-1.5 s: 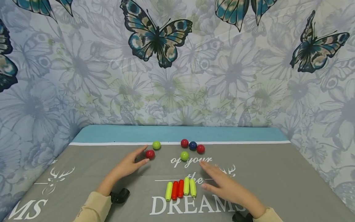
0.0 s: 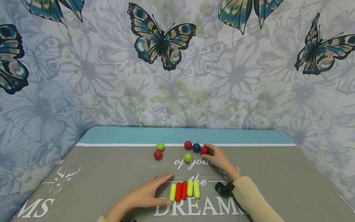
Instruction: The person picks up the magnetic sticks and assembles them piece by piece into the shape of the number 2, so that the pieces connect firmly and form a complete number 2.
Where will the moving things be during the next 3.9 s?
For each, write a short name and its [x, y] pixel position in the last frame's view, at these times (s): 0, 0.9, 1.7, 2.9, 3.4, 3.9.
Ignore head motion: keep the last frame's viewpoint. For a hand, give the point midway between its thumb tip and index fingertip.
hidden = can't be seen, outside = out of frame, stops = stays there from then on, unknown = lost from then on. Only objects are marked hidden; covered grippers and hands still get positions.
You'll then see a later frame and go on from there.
yellow-green magnetic stick: [172, 192] [172, 193] [171, 192] [171, 190] [165, 174] [165, 180]
left hand: [168, 187] [173, 193] [172, 190] [172, 190] [164, 173] [164, 175]

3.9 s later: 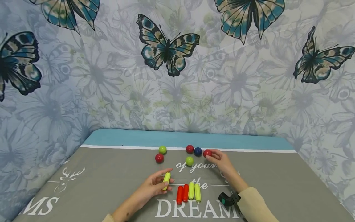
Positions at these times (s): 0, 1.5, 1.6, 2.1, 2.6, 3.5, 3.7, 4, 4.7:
red magnetic ball: [207, 154] [187, 188] [186, 188] [189, 187] [190, 189] [196, 193] [196, 193] [196, 194] [201, 186]
yellow-green magnetic stick: [166, 181] [173, 187] [173, 187] [176, 186] [177, 188] [182, 193] [182, 193] [182, 194] [187, 185]
left hand: [166, 176] [172, 186] [172, 187] [172, 185] [173, 188] [176, 194] [176, 193] [176, 193] [151, 160]
right hand: [202, 153] [180, 186] [180, 186] [183, 185] [181, 187] [183, 193] [183, 193] [183, 192] [187, 185]

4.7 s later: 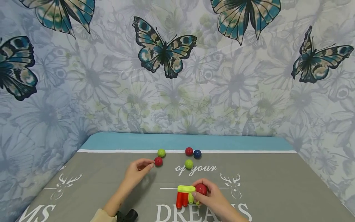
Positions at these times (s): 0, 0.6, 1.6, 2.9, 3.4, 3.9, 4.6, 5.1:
red magnetic ball: [201, 189] [201, 189] [202, 188] [199, 192] [196, 196] [195, 195] [193, 193] [191, 191]
red magnetic ball: [158, 162] [158, 162] [165, 177] [170, 190] [168, 197] [167, 196] [165, 194] [163, 193]
yellow-green magnetic stick: [186, 189] [187, 188] [187, 188] [185, 191] [181, 197] [180, 196] [178, 193] [177, 192]
left hand: [150, 164] [155, 162] [165, 177] [173, 190] [177, 199] [177, 197] [175, 194] [174, 194]
right hand: [186, 189] [187, 188] [188, 187] [185, 190] [182, 196] [183, 192] [191, 160] [183, 160]

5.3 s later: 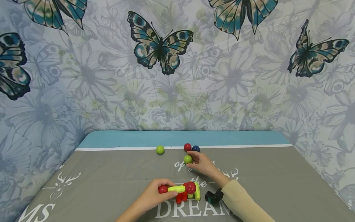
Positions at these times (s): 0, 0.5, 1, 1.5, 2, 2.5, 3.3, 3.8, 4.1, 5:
red magnetic ball: [190, 187] [191, 188] [190, 187] [190, 186] [189, 186] [190, 187] [195, 187] [198, 185] [199, 186] [198, 175]
red magnetic ball: [163, 189] [163, 189] [163, 189] [162, 188] [162, 188] [162, 188] [168, 186] [172, 185] [173, 184] [173, 175]
yellow-green magnetic stick: [176, 189] [177, 189] [176, 188] [176, 188] [176, 187] [176, 188] [181, 186] [185, 185] [185, 186] [186, 175]
yellow-green magnetic stick: [197, 192] [197, 192] [199, 190] [203, 194] [201, 200] [194, 205] [198, 203] [200, 201] [201, 202] [200, 187]
left hand: [174, 190] [174, 190] [173, 189] [173, 189] [173, 188] [173, 189] [178, 189] [182, 187] [182, 187] [175, 175]
right hand: [183, 158] [192, 182] [191, 191] [196, 192] [193, 194] [186, 200] [191, 193] [194, 188] [193, 187] [192, 175]

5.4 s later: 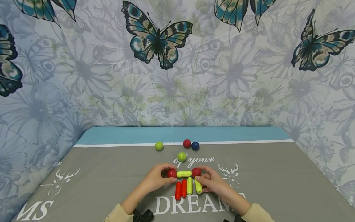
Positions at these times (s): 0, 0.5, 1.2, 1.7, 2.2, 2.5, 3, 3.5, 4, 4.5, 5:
green magnetic ball: [182, 157] [182, 157] [182, 157] [178, 155] [192, 202] [199, 205] [200, 199] stops
left hand: [173, 175] [172, 172] [177, 155] [174, 156] [188, 199] [196, 202] [197, 197] [198, 198] [198, 203] [184, 189] [189, 188]

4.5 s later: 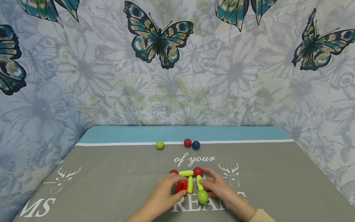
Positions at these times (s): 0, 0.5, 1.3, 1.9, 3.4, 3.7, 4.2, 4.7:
yellow-green magnetic stick: [190, 185] [190, 185] [191, 185] [189, 192] [184, 191] [188, 194] [190, 194] [191, 195]
red magnetic stick: [180, 187] hidden hidden [178, 192] hidden hidden hidden [171, 181]
red magnetic stick: [185, 186] [185, 186] [185, 186] [183, 192] hidden hidden [176, 181] [176, 181]
left hand: [184, 187] [189, 187] [189, 187] [188, 193] [183, 189] [186, 192] [188, 194] [189, 195]

